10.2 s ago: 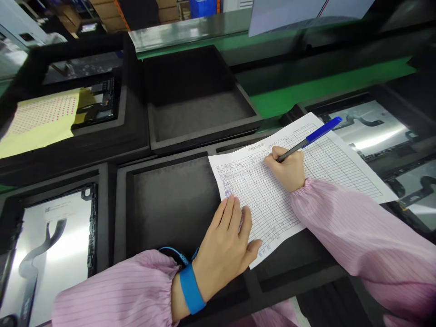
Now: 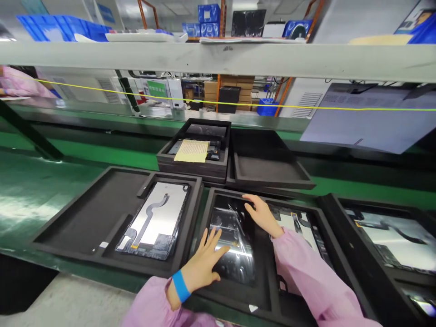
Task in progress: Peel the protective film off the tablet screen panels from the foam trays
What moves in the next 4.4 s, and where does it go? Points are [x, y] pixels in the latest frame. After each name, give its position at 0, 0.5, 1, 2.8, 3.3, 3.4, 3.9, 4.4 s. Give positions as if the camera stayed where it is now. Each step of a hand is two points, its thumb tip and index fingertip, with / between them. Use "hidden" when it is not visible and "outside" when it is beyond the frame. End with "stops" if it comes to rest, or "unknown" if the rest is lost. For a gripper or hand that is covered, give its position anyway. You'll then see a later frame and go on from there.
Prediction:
tablet screen panel: [230, 238] [243, 225] [226, 215] [283, 248] [256, 250] [253, 246] [243, 250] [249, 227]
clear protective film: [230, 238] [242, 225] hidden hidden [252, 250] [240, 245] [229, 232] [230, 179]
left hand: [215, 282]/[229, 251] [224, 244]/[232, 238] [254, 240]/[232, 208] [259, 282]/[230, 204] [233, 247]/[219, 198] [228, 243]/[217, 198] [219, 221]/[214, 194] [209, 200]/[203, 182]
right hand: [244, 203]/[243, 198] [260, 233]/[247, 225] [226, 234]/[225, 201] unknown

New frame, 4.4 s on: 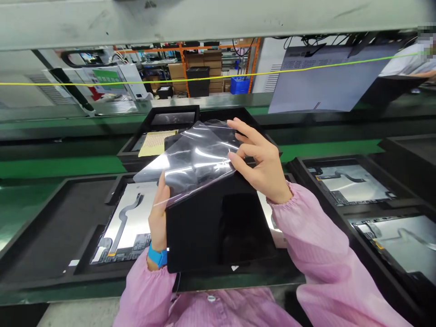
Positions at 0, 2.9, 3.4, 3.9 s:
tablet screen panel: [218, 204] [61, 229] stops
tablet screen panel: [272, 223] hidden hidden [225, 226]
clear protective film: [194, 163] [61, 229] stops
left hand: [171, 189]/[163, 172] [133, 244]/[143, 226] outside [205, 228]/[198, 198]

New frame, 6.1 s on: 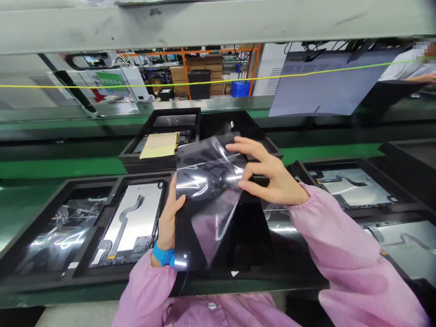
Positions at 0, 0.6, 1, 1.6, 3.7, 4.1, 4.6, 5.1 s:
empty black foam tray: [235, 127] [235, 127] [235, 127] [235, 127] outside [67, 242] [74, 233] [81, 225]
tablet screen panel: [223, 221] [224, 207] [232, 211] [243, 204] hidden hidden hidden hidden
tablet screen panel: [286, 232] [286, 232] [286, 232] [286, 232] [286, 232] [286, 232] [286, 232] [270, 214]
clear protective film: [211, 191] [202, 162] [203, 159] [214, 160] hidden hidden hidden hidden
right hand: [238, 186]/[247, 190] [245, 153]/[252, 165] [252, 151]/[258, 163] [247, 156]/[255, 167] [96, 185]/[103, 169] [147, 215]/[140, 208] [197, 182]/[193, 179] [257, 186]/[254, 187]

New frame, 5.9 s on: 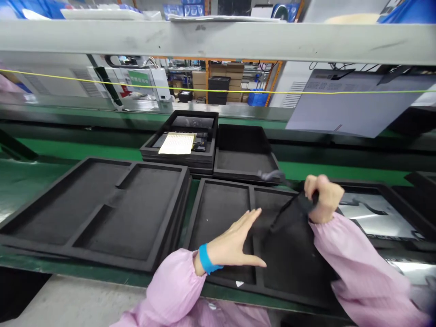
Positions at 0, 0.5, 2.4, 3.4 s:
tablet screen panel: [293, 209] [252, 210] [251, 219] [272, 209]
clear protective film: [269, 217] [251, 202] [251, 221] [224, 181]
left hand: [268, 267]/[259, 211] [239, 226]/[221, 190] [228, 237]/[211, 186] [199, 196]/[195, 174]
right hand: [315, 179]/[310, 199] [277, 161]/[280, 145] [289, 241]/[275, 216] [260, 177]/[272, 188]

